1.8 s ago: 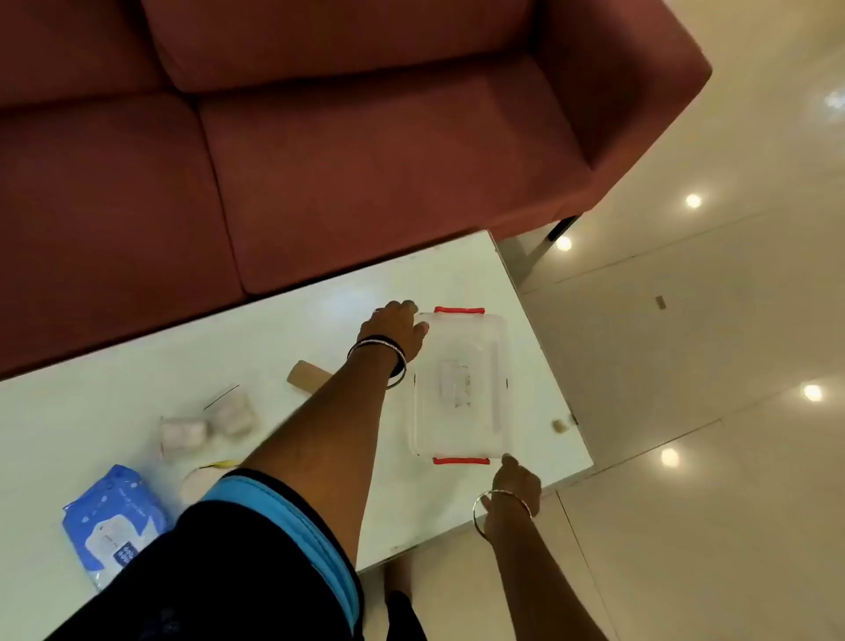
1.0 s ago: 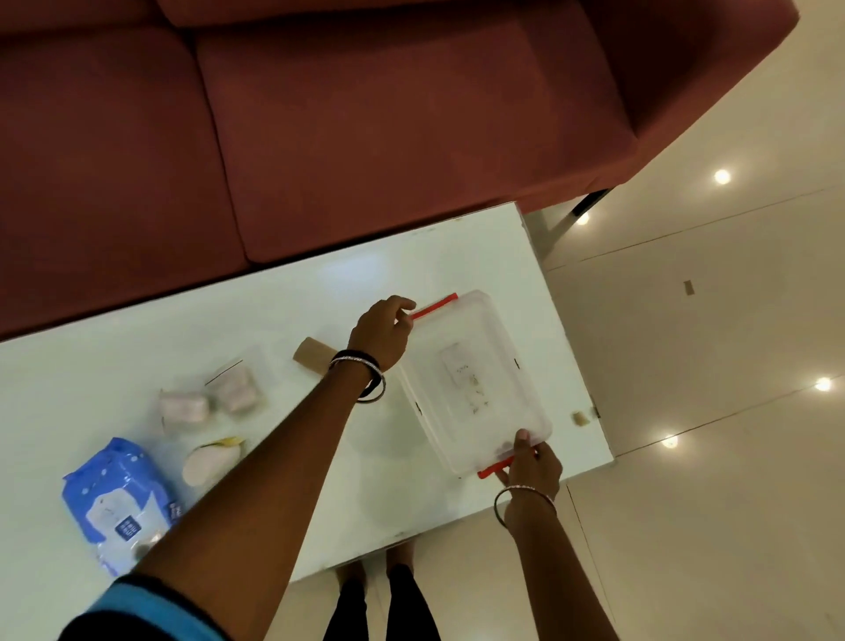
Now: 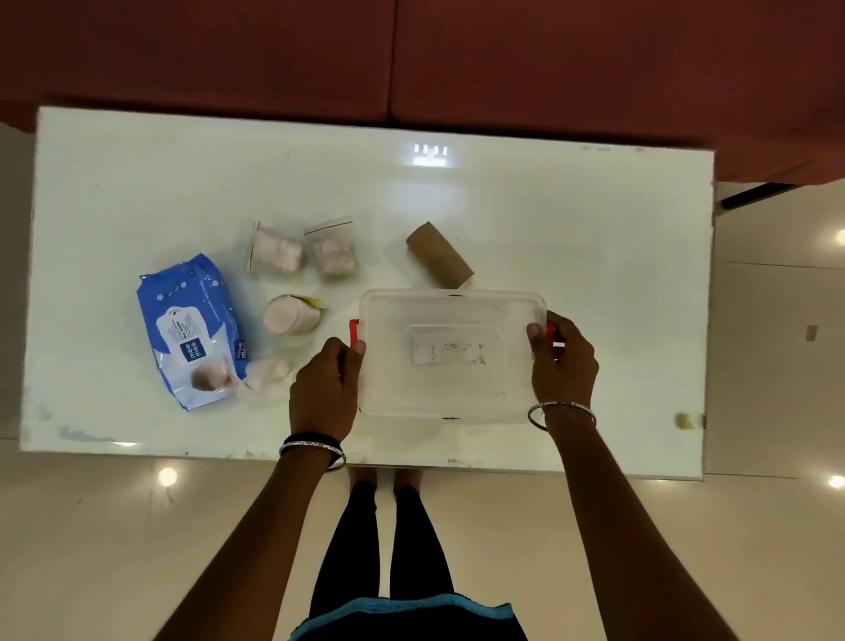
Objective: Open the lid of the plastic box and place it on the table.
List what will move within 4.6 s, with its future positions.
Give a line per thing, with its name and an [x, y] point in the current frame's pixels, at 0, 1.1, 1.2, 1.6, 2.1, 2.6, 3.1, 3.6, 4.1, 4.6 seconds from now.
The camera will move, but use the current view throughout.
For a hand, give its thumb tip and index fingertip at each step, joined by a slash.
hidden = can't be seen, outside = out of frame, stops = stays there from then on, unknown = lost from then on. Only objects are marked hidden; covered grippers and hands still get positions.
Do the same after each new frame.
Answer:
clear plastic lid: [453, 353] [452, 355] [453, 356] [443, 358] [442, 357] [434, 356] [539, 401] [677, 373] [623, 331] [619, 329]
left hand: [357, 341]/[346, 368] [347, 343]/[363, 346] [348, 345]/[364, 344] [355, 347]/[372, 345] [352, 341]/[374, 351] [351, 343]/[369, 347] [349, 352]/[364, 348] [346, 354]/[360, 364] [341, 356]/[355, 368] [345, 352]/[360, 363]
right hand: [536, 326]/[542, 316] [559, 332]/[537, 342] [549, 335]/[537, 356] [380, 340]/[387, 305] [347, 377]/[356, 320] [337, 383]/[351, 317] [498, 437]/[551, 375] [662, 416]/[710, 400] [596, 413]/[628, 411] [595, 415]/[598, 412]

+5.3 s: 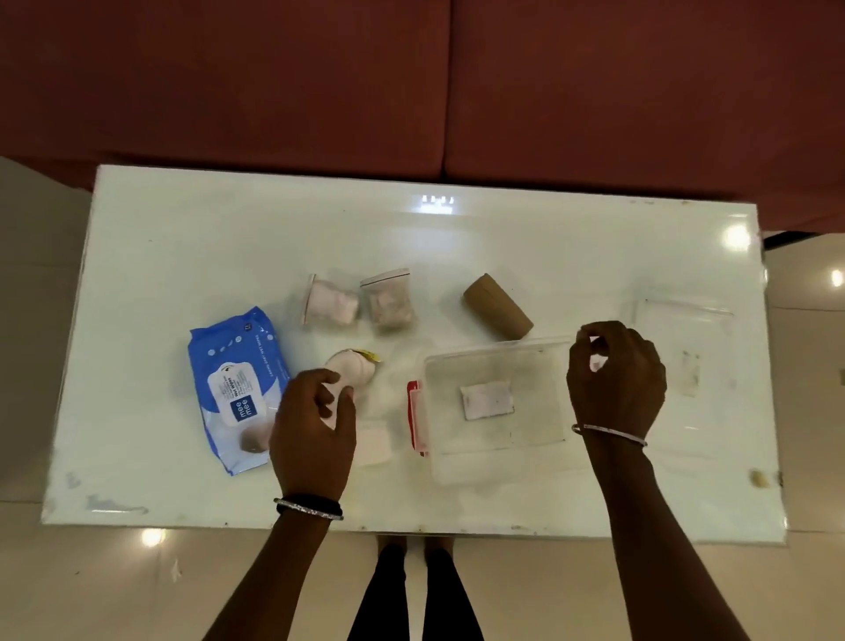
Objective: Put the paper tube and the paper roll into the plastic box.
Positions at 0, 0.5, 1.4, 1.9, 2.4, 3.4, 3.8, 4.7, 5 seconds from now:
brown paper tube: [498, 307] [498, 307] [532, 334] [453, 396] [446, 403] stops
large white paper roll with yellow wrapper edge: [351, 369] [351, 370] [364, 389] [397, 410] [408, 410] [493, 387] [479, 386] stops
left hand: [350, 385]/[335, 375] [363, 386]/[346, 352] [374, 382]/[379, 358] [408, 406]/[408, 376] [426, 407]/[415, 378] [426, 423]/[415, 384] [423, 426]/[419, 385] [335, 281]/[334, 312] [339, 285]/[330, 316]
right hand: [591, 338]/[585, 336] [509, 312]/[516, 290] [502, 349]/[526, 349] [448, 413]/[465, 403] [455, 412]/[474, 404] [479, 369]/[510, 374] [464, 370]/[492, 375] [380, 289]/[413, 268] [380, 298]/[409, 283]

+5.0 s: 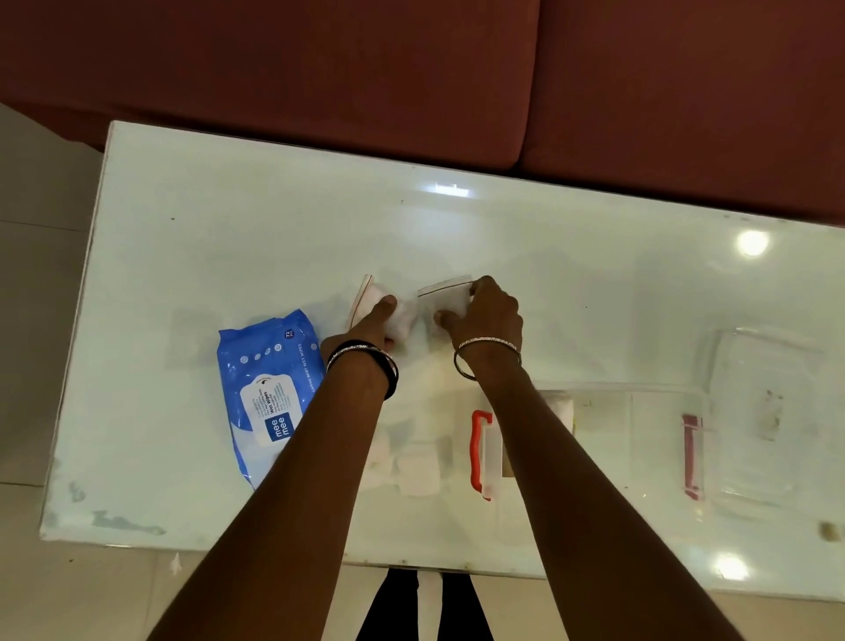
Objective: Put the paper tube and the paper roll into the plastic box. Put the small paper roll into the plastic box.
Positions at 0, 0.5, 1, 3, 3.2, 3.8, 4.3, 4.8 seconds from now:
small zip bag of white cotton: [385, 311] [392, 326] [530, 437] [641, 424] [635, 420] [628, 422] stops
small zip bag of greyish cotton: [446, 309] [651, 403] [597, 418] [588, 418] stops
small white gauze roll: [379, 457] [379, 457] [379, 457] [379, 457] [379, 457] [379, 457] [379, 457] [374, 477]
left hand: [396, 292]/[375, 323] [391, 313]/[388, 316] [542, 443]/[517, 408] [510, 464]/[517, 423] [511, 461]/[516, 421] [371, 473]/[369, 451] [358, 460]/[354, 420] [371, 468]/[363, 448]
right hand: [441, 310]/[473, 294] [640, 397]/[669, 395] [602, 407]/[616, 406] [657, 452]/[648, 448] [618, 458]/[643, 424] [534, 487]/[525, 476] [404, 526]/[398, 487] [407, 478]/[404, 444]

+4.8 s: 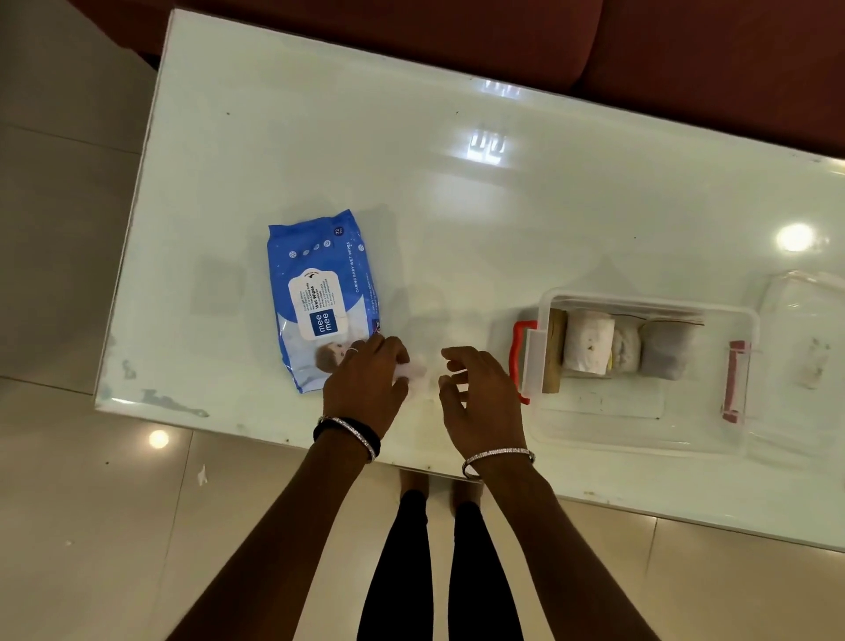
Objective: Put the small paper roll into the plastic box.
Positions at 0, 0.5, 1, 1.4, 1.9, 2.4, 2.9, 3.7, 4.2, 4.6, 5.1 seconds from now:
small white gauze roll: [413, 375] [438, 337] [477, 346] [490, 341] [500, 350] [496, 356] [504, 345] [491, 361] [488, 351] [487, 361] [480, 368]
left hand: [409, 370]/[403, 352] [442, 353]/[440, 324] [447, 335]/[468, 321] [475, 353]/[477, 320] [470, 330]/[478, 326] [487, 348]/[488, 336] [493, 352]/[483, 326] [464, 339]/[478, 336] [466, 356]/[469, 330] [471, 344]/[482, 337] [482, 383]/[474, 343]
right hand: [447, 376]/[445, 346] [449, 346]/[446, 317] [464, 359]/[475, 334] [489, 355]/[495, 310] [499, 361]/[501, 323] [505, 373]/[504, 328] [523, 345]/[522, 321] [505, 344]/[514, 336] [506, 354]/[508, 325] [503, 365]/[502, 337] [520, 368]/[502, 345]

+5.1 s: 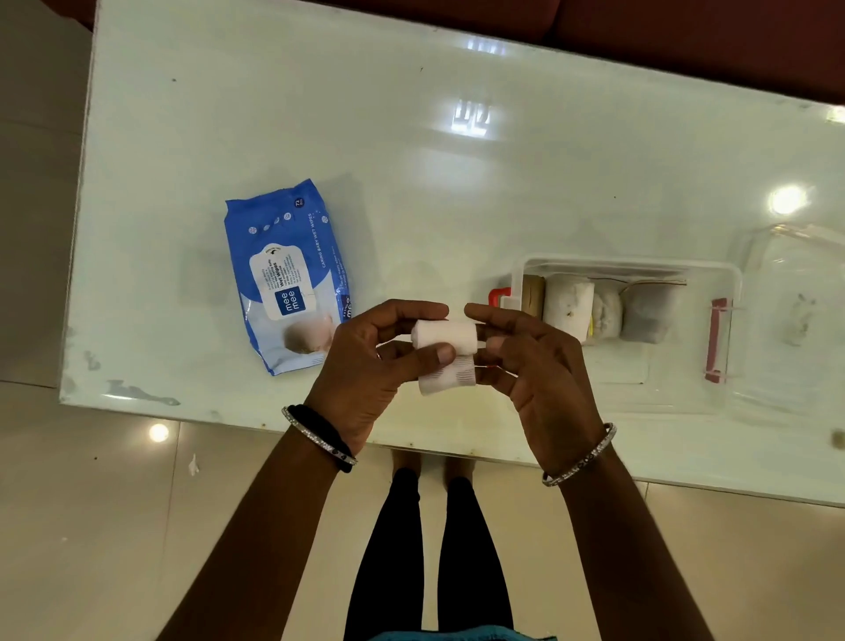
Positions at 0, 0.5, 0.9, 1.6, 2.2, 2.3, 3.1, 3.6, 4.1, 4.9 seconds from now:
small white gauze roll: [445, 337] [447, 343] [437, 340] [439, 354] [438, 349] [436, 350] [444, 352] [456, 351] [483, 357] [602, 396]
left hand: [448, 353]/[442, 312] [427, 338]/[435, 319] [421, 337]/[427, 314] [423, 342]/[433, 327] [417, 344]/[429, 331] [422, 348]/[430, 333] [427, 337]/[438, 328] [440, 341]/[451, 332] [469, 350]/[476, 336] [577, 406]/[576, 367]
right hand: [490, 336]/[472, 313] [463, 349]/[465, 315] [467, 346]/[460, 316] [438, 367]/[442, 326] [442, 356]/[443, 325] [444, 363]/[444, 325] [455, 361]/[452, 324] [475, 368]/[466, 328] [497, 369]/[492, 330] [603, 413]/[601, 373]

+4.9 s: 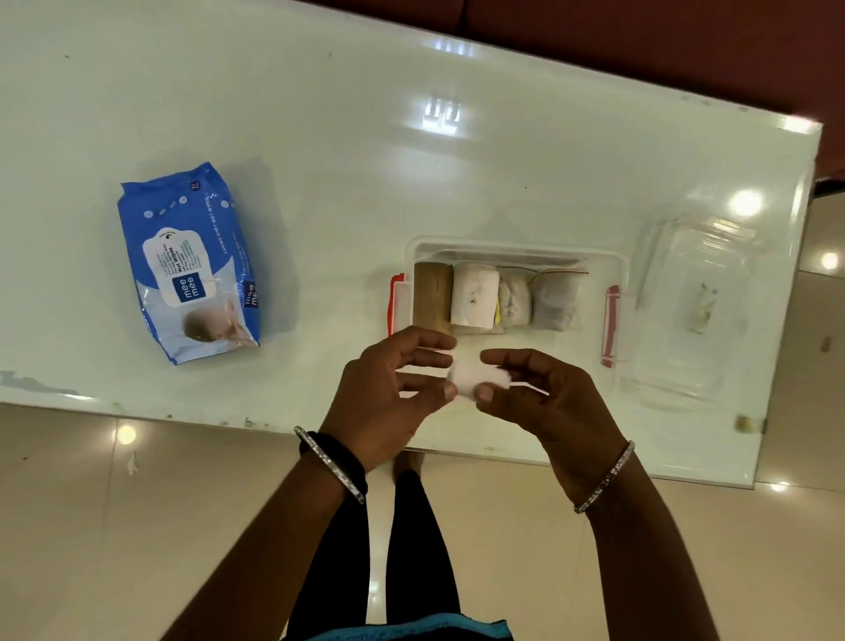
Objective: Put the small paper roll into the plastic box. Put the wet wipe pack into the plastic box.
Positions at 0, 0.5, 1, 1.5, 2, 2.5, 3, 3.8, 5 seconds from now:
small white gauze roll: [478, 378] [490, 346] [464, 344] [454, 342] [454, 342] hidden hidden hidden hidden
blue wet wipe pack: [188, 264] [188, 264] [188, 264] [188, 264] [188, 264] [192, 284] [199, 289] [503, 322] [508, 320]
left hand: [455, 388]/[456, 349] [404, 342]/[385, 321] [403, 344]/[389, 324] [285, 342]/[301, 335] [194, 349]/[201, 361] [178, 334]/[183, 324] [173, 340]/[171, 309] [401, 318]/[403, 309] [507, 359]/[511, 296]
right hand: [480, 394]/[486, 356] [479, 359]/[501, 346] [448, 348]/[479, 347] [460, 310]/[467, 327] [163, 190]/[185, 163] [194, 204]/[209, 199] [274, 223]/[267, 225] [606, 344]/[600, 325] [517, 359]/[534, 309]

